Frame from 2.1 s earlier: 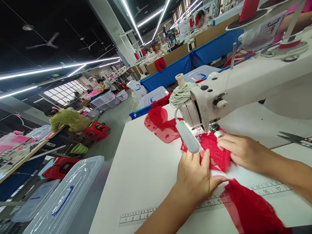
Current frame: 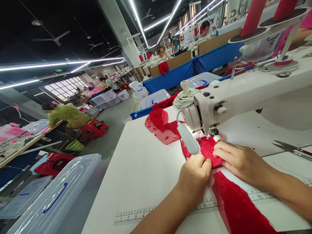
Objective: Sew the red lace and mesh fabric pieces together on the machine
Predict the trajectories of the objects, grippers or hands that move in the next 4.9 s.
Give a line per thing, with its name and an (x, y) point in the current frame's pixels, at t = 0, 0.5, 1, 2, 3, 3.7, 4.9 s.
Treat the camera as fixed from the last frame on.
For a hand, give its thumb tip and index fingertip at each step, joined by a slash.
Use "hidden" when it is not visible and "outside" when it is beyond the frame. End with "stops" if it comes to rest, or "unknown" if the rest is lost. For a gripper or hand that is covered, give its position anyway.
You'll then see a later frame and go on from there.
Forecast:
red lace fabric piece: (207, 150) (207, 151) (208, 150) (203, 146) (203, 145) (201, 143) (200, 142)
long red mesh fabric piece: (238, 208) (238, 208) (238, 208) (234, 198) (234, 196) (231, 195) (229, 192)
left hand: (203, 164)/(208, 167) (241, 195)/(211, 168) (239, 193)/(210, 162) (226, 180)/(203, 153) (229, 184)/(204, 154) (230, 184)/(206, 153) (218, 174)/(206, 153)
right hand: (226, 157)/(215, 160) (229, 161)/(216, 163) (227, 158)/(215, 160) (216, 149)/(214, 155) (220, 154)/(213, 160) (223, 155)/(205, 153) (220, 154)/(204, 150)

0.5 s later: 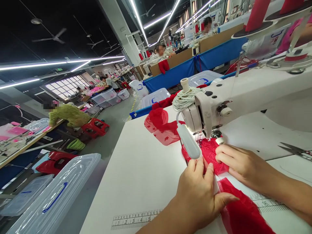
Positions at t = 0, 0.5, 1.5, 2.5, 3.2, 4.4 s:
red lace fabric piece: (209, 153) (209, 152) (204, 148) (204, 147) (202, 145) (201, 144)
long red mesh fabric piece: (242, 211) (242, 211) (238, 206) (238, 204) (234, 202) (232, 198)
left hand: (245, 202)/(213, 171) (243, 201)/(211, 165) (228, 185)/(204, 154) (232, 189)/(205, 156) (233, 190)/(207, 155) (220, 177)/(207, 155)
right hand: (232, 164)/(218, 166) (230, 160)/(217, 163) (218, 151)/(215, 157) (222, 156)/(214, 162) (225, 157)/(206, 155) (222, 156)/(205, 152)

